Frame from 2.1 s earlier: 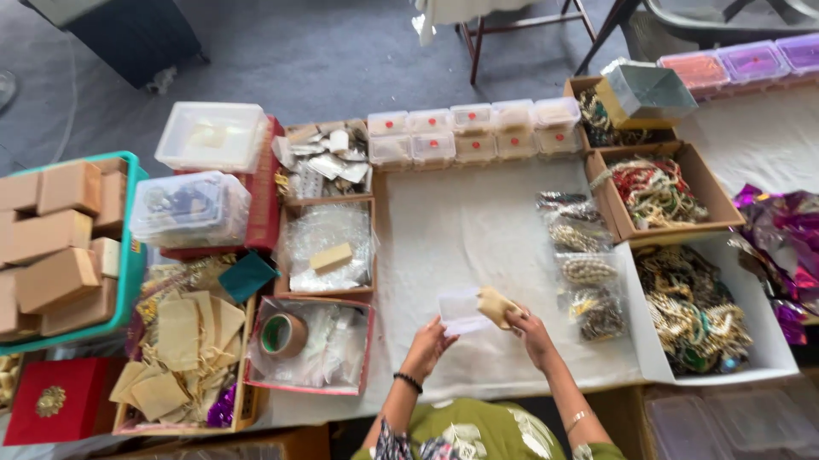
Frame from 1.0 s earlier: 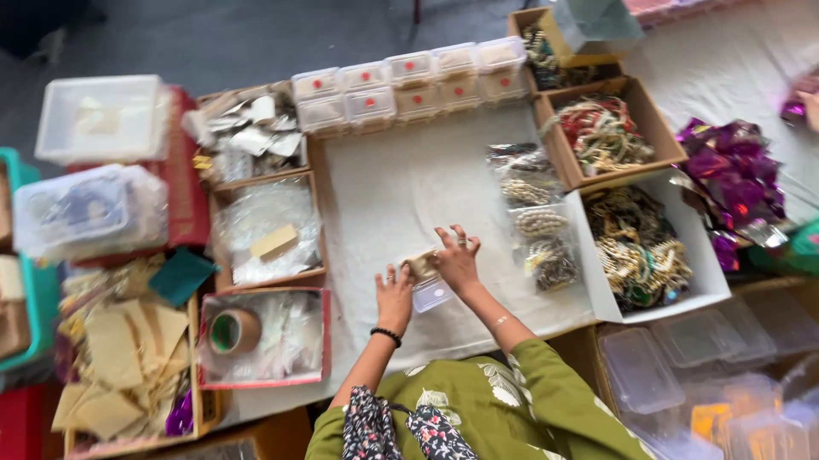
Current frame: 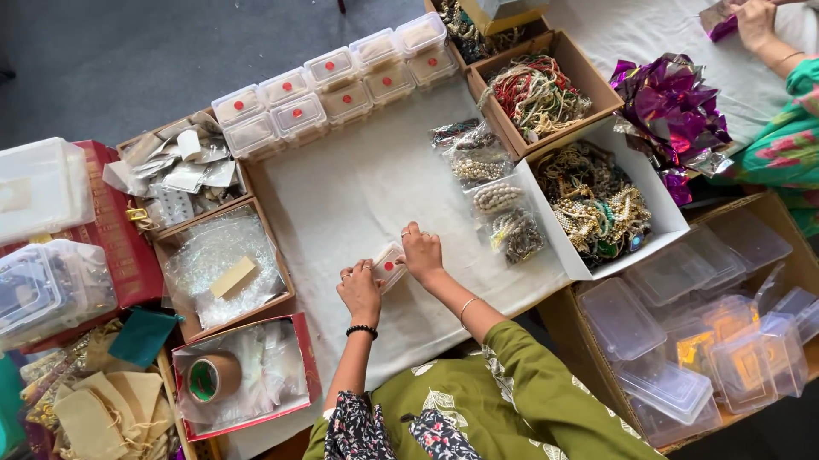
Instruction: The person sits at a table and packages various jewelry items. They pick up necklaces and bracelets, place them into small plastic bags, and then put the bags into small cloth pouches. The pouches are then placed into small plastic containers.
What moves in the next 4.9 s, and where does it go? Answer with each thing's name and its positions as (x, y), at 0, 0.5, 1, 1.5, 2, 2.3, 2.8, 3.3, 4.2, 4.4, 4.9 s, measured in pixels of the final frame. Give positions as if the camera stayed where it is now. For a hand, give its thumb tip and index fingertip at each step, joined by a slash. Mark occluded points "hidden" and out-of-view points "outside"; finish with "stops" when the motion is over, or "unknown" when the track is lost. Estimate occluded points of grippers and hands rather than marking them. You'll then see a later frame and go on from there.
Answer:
small clear plastic container with red sticker: (389, 267) (385, 270) (406, 234) (393, 163) (357, 101) (342, 102) stops
left hand: (381, 282)/(369, 260) (377, 279)/(366, 259) (416, 348)/(374, 296) (424, 352)/(380, 297) unknown
right hand: (395, 261)/(404, 246) (392, 258)/(386, 248) (407, 248)/(426, 241) (381, 171)/(387, 182) (351, 117)/(354, 124) (404, 223)/(401, 222) (581, 174)/(580, 169) (594, 204)/(593, 212) (627, 188)/(629, 176) (624, 197)/(629, 190) (626, 155)/(632, 149)

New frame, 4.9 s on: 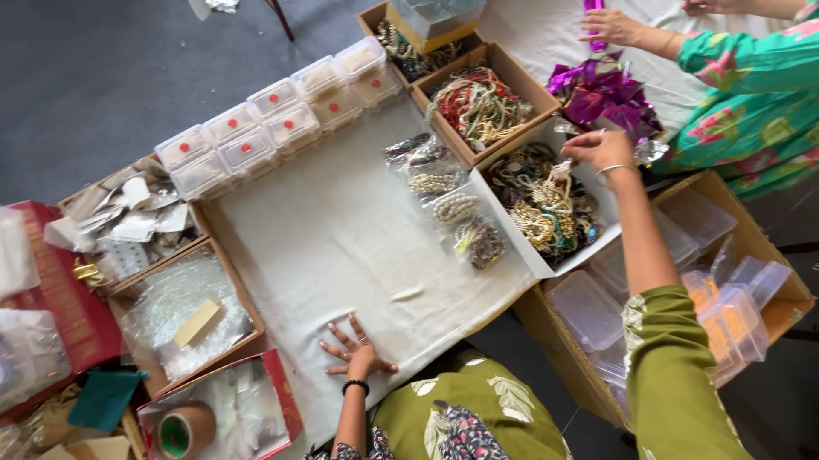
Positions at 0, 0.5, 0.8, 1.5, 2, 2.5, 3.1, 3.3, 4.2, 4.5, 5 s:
pale beaded necklace: (554, 185) (409, 194) (348, 253) (526, 206) hidden hidden hidden hidden hidden hidden hidden
white bead necklace with red cord: hidden hidden hidden hidden hidden hidden hidden (453, 115) (417, 139) (358, 254) (341, 319)
thin dark necklace with red thread: hidden hidden hidden hidden hidden hidden hidden hidden hidden (372, 258) (396, 248)
left hand: (401, 367)/(347, 317) (376, 314)/(345, 296) (360, 264)/(336, 238) (364, 342)/(361, 336) (368, 339)/(362, 334) (367, 338)/(365, 332) (366, 342)/(362, 334) (364, 340)/(360, 333) (369, 297)/(371, 292) (387, 274)/(348, 253) (322, 338)/(323, 326)
right hand: (561, 154)/(565, 149) (426, 171)/(425, 162) (360, 228)/(355, 222) (532, 182)/(533, 176) (490, 110)/(482, 106) (444, 126)/(444, 108) (478, 104)/(473, 108) (448, 116)/(450, 113) (416, 84)/(424, 89) (349, 200)/(354, 196) (401, 277)/(404, 277)

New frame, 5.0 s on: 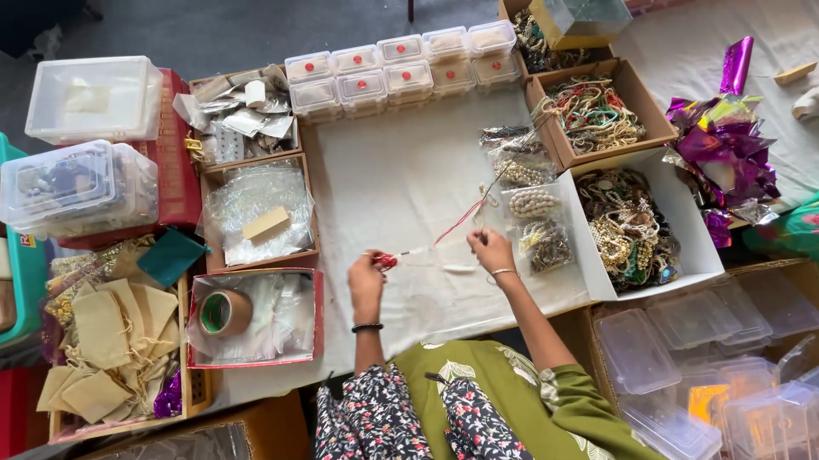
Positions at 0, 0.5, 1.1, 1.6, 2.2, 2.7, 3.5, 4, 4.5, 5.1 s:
white bead necklace with red cord: (397, 257) (381, 266) (373, 266) (373, 266) (413, 259) (448, 221) (433, 226) (427, 226) (448, 209) (462, 240)
thin dark necklace with red thread: (473, 208) (476, 213) (475, 227) (646, 73) hidden hidden hidden hidden hidden hidden
left hand: (378, 263)/(382, 253) (371, 275)/(361, 265) (405, 294)/(394, 277) (404, 288)/(393, 278) (422, 227)/(417, 223) (447, 245)/(433, 220) (438, 219)/(437, 210) (436, 216)/(436, 205) (428, 256)/(432, 248) (367, 253)/(373, 255)
right hand: (468, 237)/(470, 238) (466, 233)/(470, 221) (473, 233)/(473, 230) (655, 65)/(657, 53) (432, 243)/(423, 217) (437, 201)/(430, 201) (458, 198)/(450, 205) (448, 240)/(435, 209) (451, 191)/(440, 191) (506, 224)/(503, 224)

